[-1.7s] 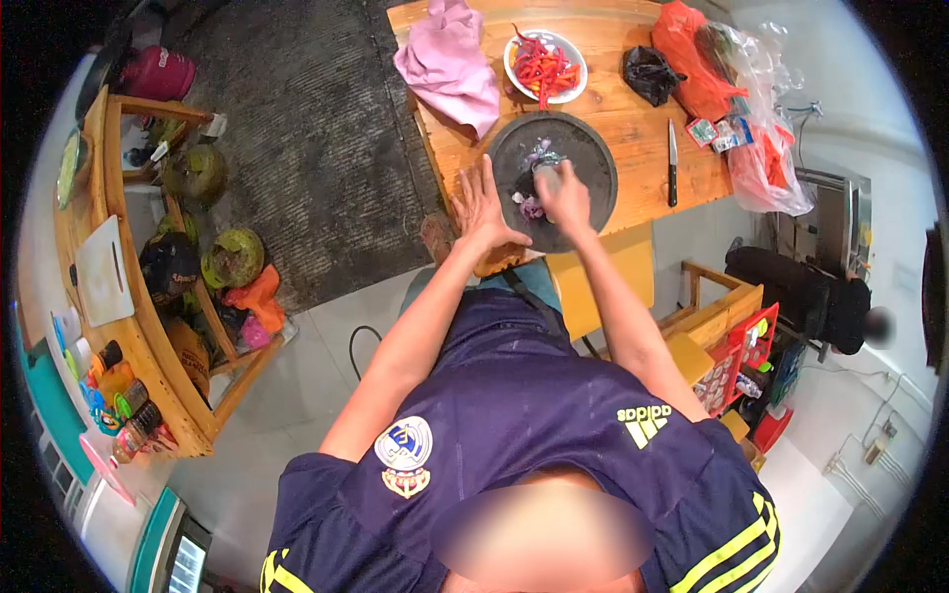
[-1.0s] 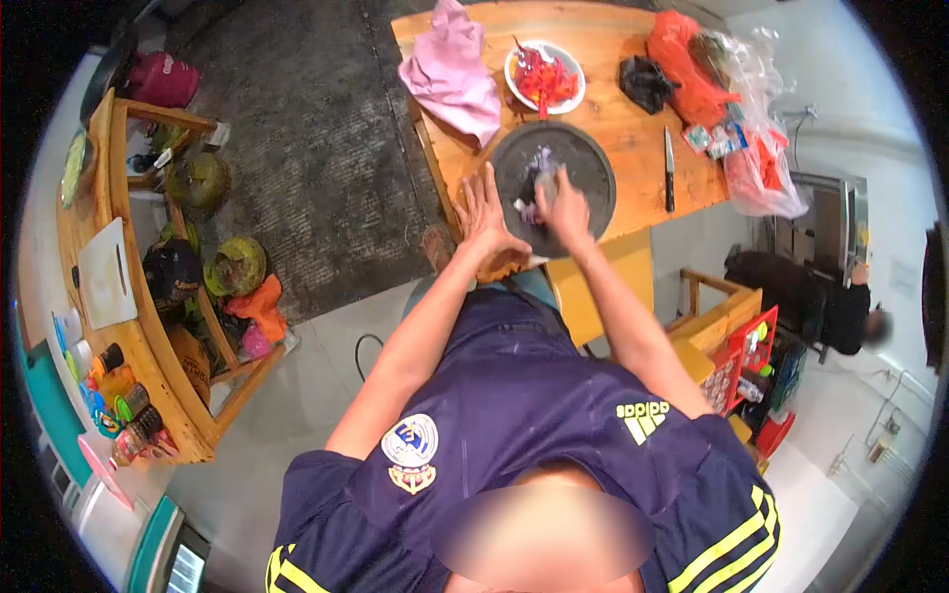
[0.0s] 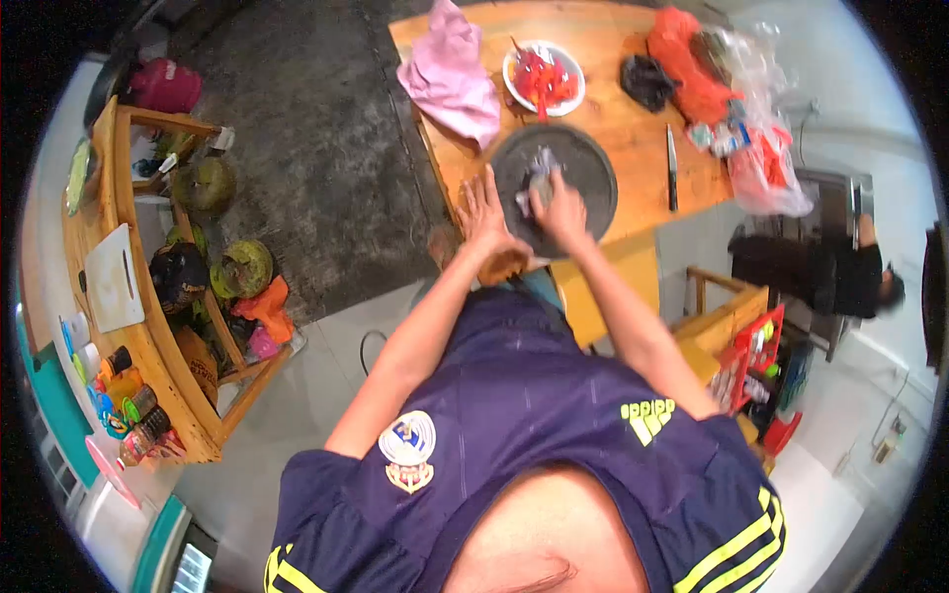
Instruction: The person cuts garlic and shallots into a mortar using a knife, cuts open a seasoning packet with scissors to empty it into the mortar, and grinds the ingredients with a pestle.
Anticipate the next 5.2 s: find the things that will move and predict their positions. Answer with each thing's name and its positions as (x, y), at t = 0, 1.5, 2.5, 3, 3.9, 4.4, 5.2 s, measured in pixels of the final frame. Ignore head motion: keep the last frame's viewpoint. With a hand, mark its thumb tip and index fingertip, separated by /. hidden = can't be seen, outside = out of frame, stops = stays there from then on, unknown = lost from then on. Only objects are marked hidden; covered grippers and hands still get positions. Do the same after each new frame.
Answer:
gray stone pestle: (541, 187) (537, 196) (543, 185) (559, 149) (533, 173) (517, 187) (544, 181)
right hand: (530, 191)/(549, 173) (526, 198)/(546, 178) (537, 191)/(550, 168) (553, 142)/(566, 153) (524, 176)/(543, 155) (509, 200)/(524, 182) (535, 188)/(552, 172)

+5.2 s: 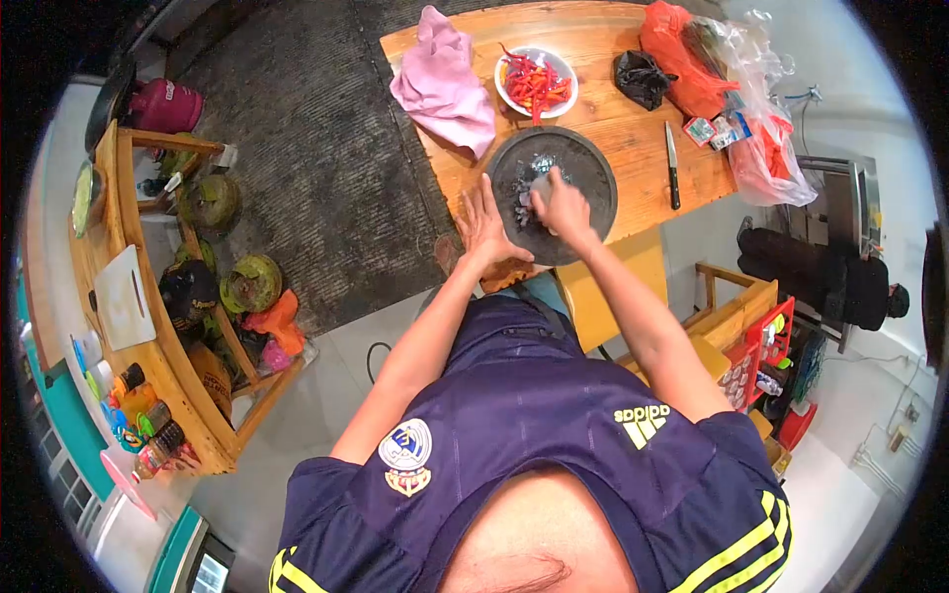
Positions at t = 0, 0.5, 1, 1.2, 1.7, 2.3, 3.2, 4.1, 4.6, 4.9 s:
gray stone pestle: (541, 187) (519, 199) (531, 188) (529, 185) (571, 200) (549, 188) (540, 188) (559, 179) (569, 241) (546, 200)
right hand: (533, 194)/(549, 177) (511, 207)/(527, 189) (525, 180)/(540, 160) (519, 189)/(536, 175) (565, 189)/(576, 197) (540, 192)/(556, 173) (534, 188)/(549, 175) (554, 175)/(571, 163) (569, 229)/(580, 240) (549, 193)/(558, 197)

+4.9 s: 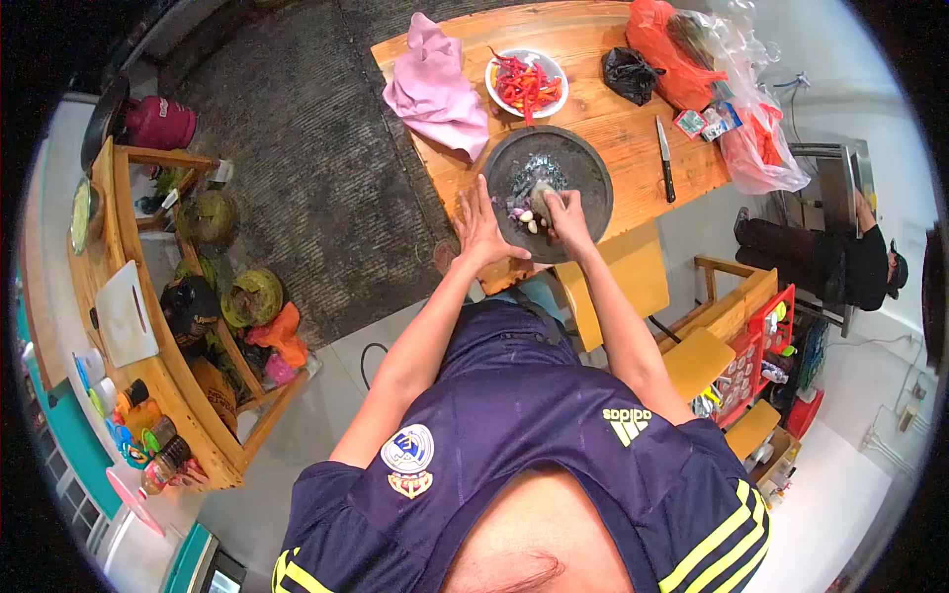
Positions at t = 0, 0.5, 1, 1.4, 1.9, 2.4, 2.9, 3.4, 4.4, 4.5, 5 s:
gray stone pestle: (543, 199) (510, 203) (508, 189) (546, 179) (548, 182) (531, 193) (542, 177) (542, 174) (561, 172) (570, 182) (535, 208)
right hand: (545, 191)/(554, 195) (503, 212)/(511, 193) (502, 200)/(510, 177) (541, 178)/(556, 172) (548, 175)/(562, 178) (526, 201)/(539, 183) (537, 178)/(547, 154) (535, 179)/(546, 164) (564, 157)/(565, 172) (577, 167)/(574, 181) (537, 225)/(536, 201)

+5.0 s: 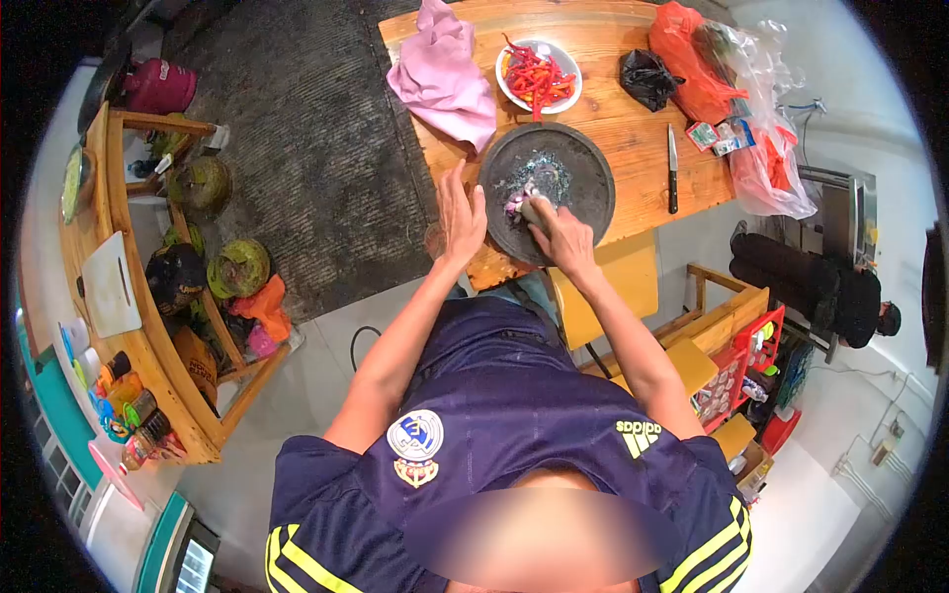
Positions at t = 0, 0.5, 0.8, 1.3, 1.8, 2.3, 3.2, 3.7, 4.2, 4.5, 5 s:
gray stone pestle: (534, 209) (523, 200) (526, 211) (524, 188) (535, 184) (528, 184) (550, 186) (538, 180) (544, 184) (543, 186) (529, 169)
right hand: (534, 227)/(536, 202) (515, 211)/(529, 185) (518, 216)/(530, 185) (516, 196)/(535, 179) (527, 187)/(545, 174) (523, 191)/(542, 179) (543, 186)/(562, 178) (532, 186)/(551, 173) (537, 181)/(553, 168) (537, 181)/(554, 176) (522, 176)/(536, 153)

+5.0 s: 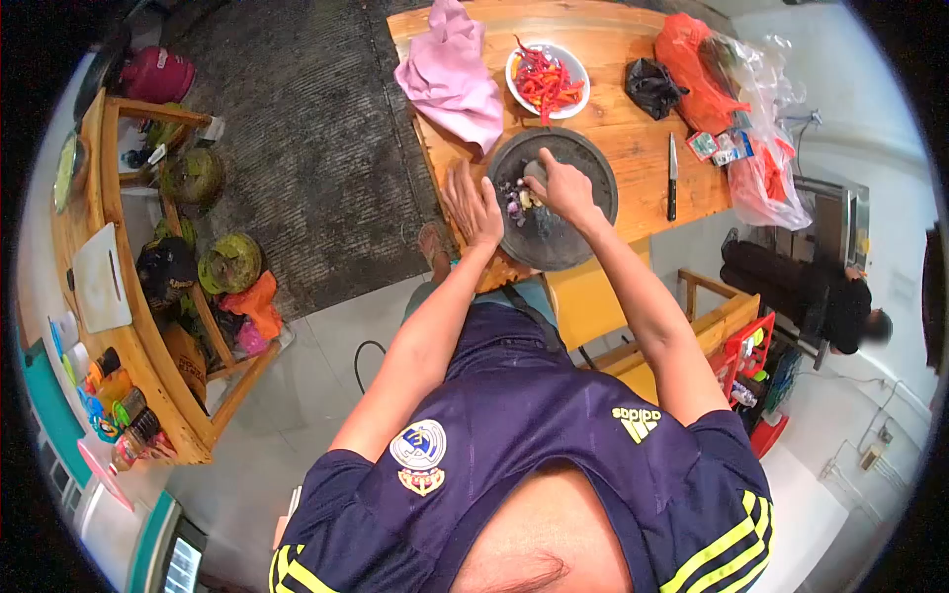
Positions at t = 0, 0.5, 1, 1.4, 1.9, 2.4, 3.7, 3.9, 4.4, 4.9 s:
gray stone pestle: (535, 173) (523, 181) (520, 179) (515, 202) (523, 177) (582, 188) (530, 185) (546, 176) (547, 177) (546, 190)
right hand: (528, 180)/(543, 157) (515, 193)/(529, 170) (512, 184)/(530, 164) (509, 216)/(520, 195) (515, 185)/(531, 161) (576, 180)/(589, 189) (521, 200)/(540, 172) (539, 169)/(553, 154) (539, 173)/(561, 159) (537, 185)/(553, 179)

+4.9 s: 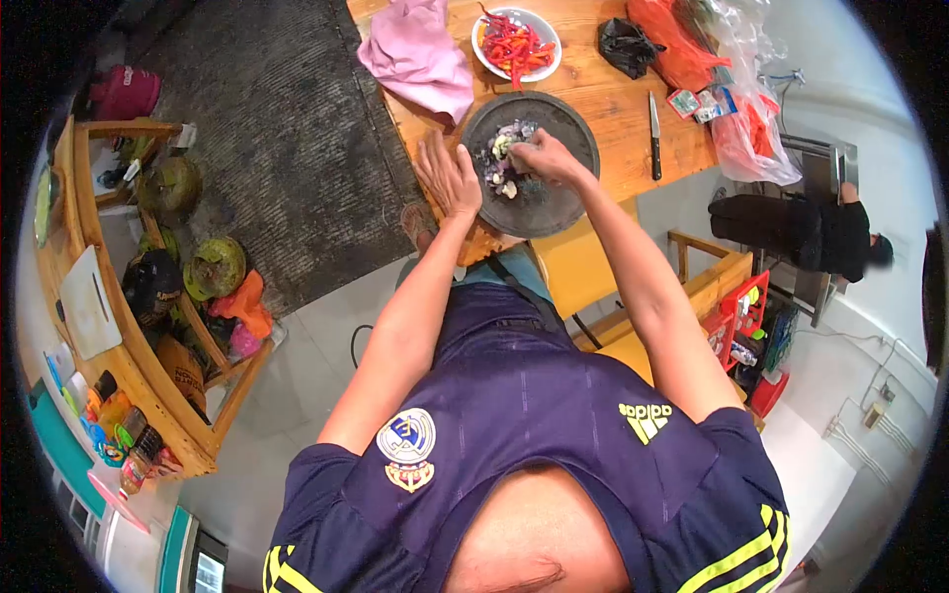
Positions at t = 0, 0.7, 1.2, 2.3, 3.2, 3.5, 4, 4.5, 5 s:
gray stone pestle: (523, 156) (517, 158) (510, 151) (518, 164) (503, 191) (504, 185) (517, 163) (516, 171) (515, 194)
right hand: (513, 150)/(530, 144) (509, 161)/(531, 135) (502, 159)/(523, 140) (511, 157)/(525, 138) (493, 202)/(512, 178) (494, 194)/(514, 169) (506, 171)/(527, 157) (506, 168)/(523, 149) (506, 202)/(526, 185)

